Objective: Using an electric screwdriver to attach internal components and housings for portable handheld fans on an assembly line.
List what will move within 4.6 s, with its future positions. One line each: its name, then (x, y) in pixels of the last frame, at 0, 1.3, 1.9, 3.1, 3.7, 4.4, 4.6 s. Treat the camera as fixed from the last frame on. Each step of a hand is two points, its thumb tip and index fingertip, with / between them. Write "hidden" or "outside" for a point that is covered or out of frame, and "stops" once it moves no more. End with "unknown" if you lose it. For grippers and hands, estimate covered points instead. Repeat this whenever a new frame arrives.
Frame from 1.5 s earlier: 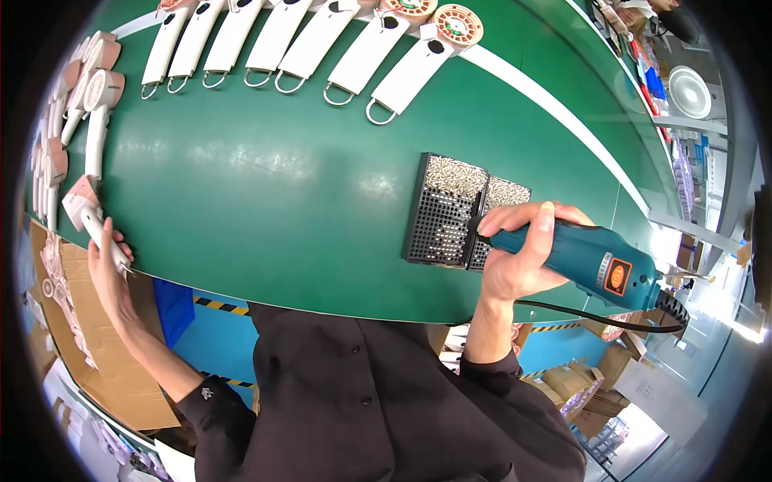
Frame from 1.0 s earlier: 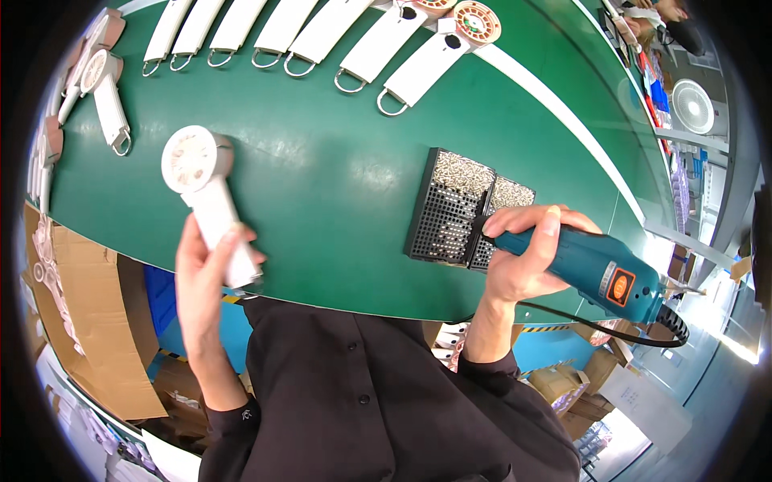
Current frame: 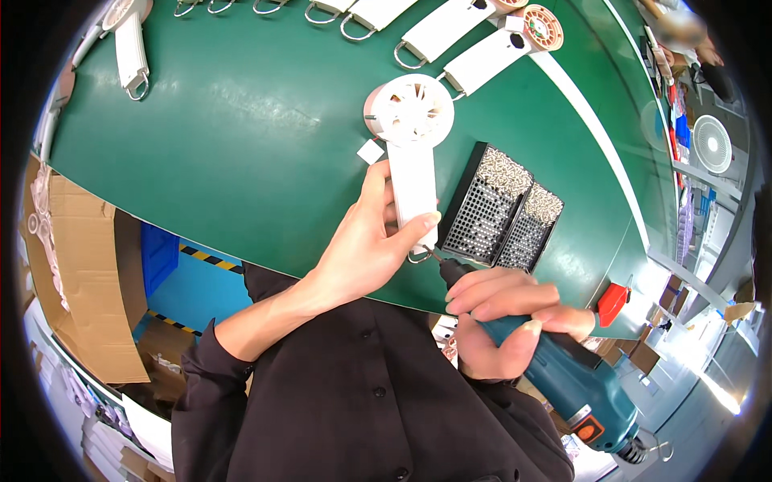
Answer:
teal electric screwdriver: (552, 365) (591, 311) (588, 311) (550, 363) (601, 320) (593, 302) (594, 305)
white and pink handheld fan: (411, 165) (359, 200) (359, 203) (386, 233) (377, 225) stops
left hand: (432, 216)/(408, 171) (337, 226)/(335, 183) (342, 230)/(333, 187) (358, 262)/(410, 226) (347, 253)/(414, 218) stops
right hand: (518, 338)/(550, 311) (571, 265)/(589, 260) (569, 267)/(585, 258) (474, 306)/(534, 289) (591, 278)/(611, 265) (578, 259)/(594, 252) (583, 263)/(599, 258)

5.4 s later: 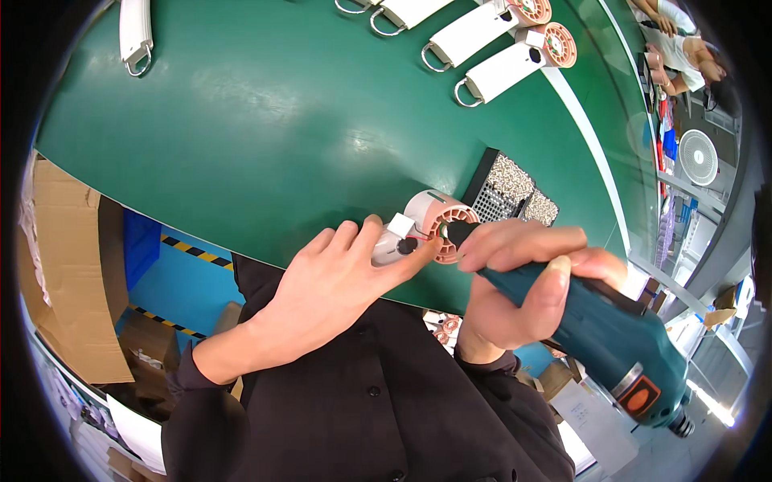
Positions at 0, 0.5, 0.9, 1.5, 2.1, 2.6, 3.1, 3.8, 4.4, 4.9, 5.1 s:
teal electric screwdriver: (585, 325) (570, 337) (596, 408) (596, 371) (608, 312) (601, 291) (589, 354) (563, 351) (597, 331) (595, 299) (598, 305)
white and pink handheld fan: (398, 243) (400, 240) (413, 196) (535, 92) (538, 98) stops
white and pink handheld fan: (135, 18) (135, 18) (135, 18) (135, 18) (127, 17) (161, 60) (380, 152) (402, 157) (392, 148) (388, 204) (391, 198)
left hand: (365, 268)/(419, 242) (373, 270)/(429, 237) (392, 234)/(451, 200) (529, 111)/(557, 84) (128, 19)/(112, 38) (158, 76)/(166, 76) (413, 216)/(392, 175) (428, 218)/(408, 177) (389, 214)/(379, 175) (357, 234)/(380, 177) (361, 241)/(433, 194)
right hand: (564, 280)/(580, 258) (514, 274)/(535, 257) (604, 411)/(622, 385) (612, 351)/(618, 333) (602, 274)/(615, 269) (586, 246)/(598, 247) (600, 345)/(617, 318) (519, 330)/(554, 300) (597, 301)/(615, 287) (582, 256)/(598, 250) (590, 265)/(603, 258)

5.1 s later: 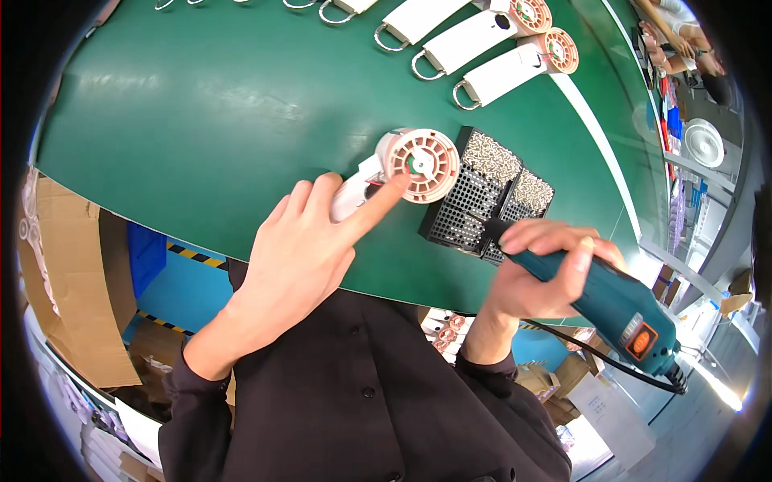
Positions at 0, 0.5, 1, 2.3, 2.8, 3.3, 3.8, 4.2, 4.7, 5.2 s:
teal electric screwdriver: (597, 293) (595, 347) (558, 338) (589, 332) (584, 348) (526, 337) (583, 400) (599, 373) (592, 380) (604, 354)
white and pink handheld fan: (365, 188) (372, 215) (376, 218) (364, 218) (372, 235) (371, 236) (367, 226) (394, 210) (477, 185) (438, 198)
left hand: (334, 233)/(400, 178) (345, 254)/(405, 212) (345, 257)/(399, 212) (336, 252)/(396, 210) (339, 266)/(395, 232) (348, 265)/(395, 227) (340, 258)/(398, 222) (381, 241)/(436, 214) (433, 213)/(500, 196) (405, 224)/(472, 205)
right hand: (585, 246)/(601, 237) (616, 333)/(636, 289) (524, 291)/(536, 265) (596, 304)/(607, 285) (608, 345)/(621, 277) (494, 271)/(509, 243) (604, 450)/(636, 396) (617, 379)/(634, 354) (605, 371)/(609, 357) (608, 323)/(613, 320)

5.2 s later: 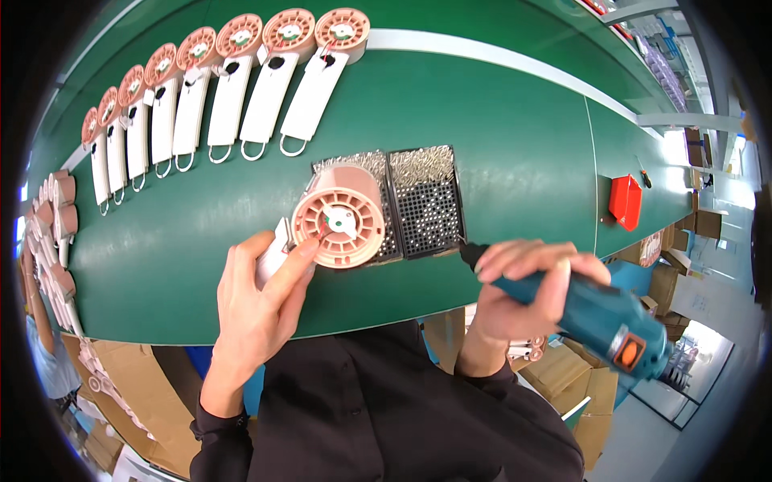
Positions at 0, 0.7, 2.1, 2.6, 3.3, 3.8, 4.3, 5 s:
teal electric screwdriver: (579, 307) (542, 265) (533, 265) (535, 263) (399, 381) (305, 395) (292, 387) (258, 300)
white and pink handheld fan: (283, 251) (257, 273) stops
left hand: (302, 273)/(315, 238) (269, 287)/(258, 251) (270, 290)/(264, 250) unknown
right hand: (561, 266)/(577, 255) (508, 221)/(527, 214) (499, 217)/(520, 213) (500, 217)/(523, 211) (404, 394)/(421, 344) (307, 421)/(308, 369) (295, 432)/(280, 376) (255, 276)/(209, 223)

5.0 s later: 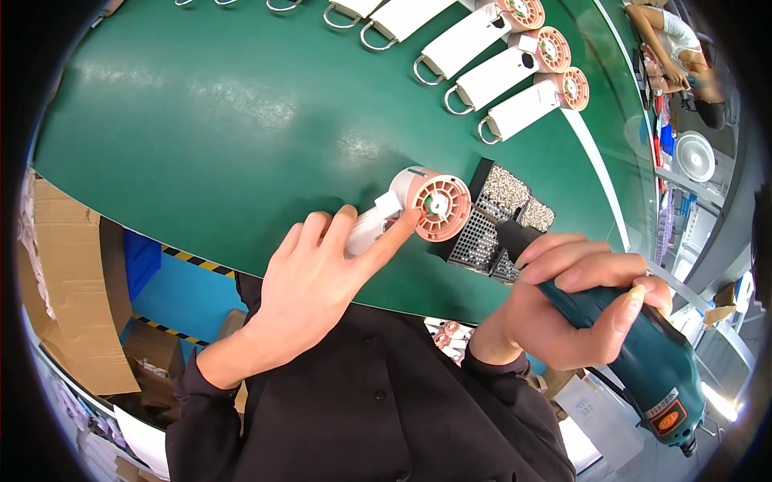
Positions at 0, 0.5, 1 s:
teal electric screwdriver: (613, 323) (605, 279) (615, 287)
left hand: (346, 255)/(406, 215) (352, 254)/(393, 208) (362, 251)/(366, 206)
right hand: (641, 317)/(652, 281) (590, 227)/(595, 214) (568, 222)/(593, 198)

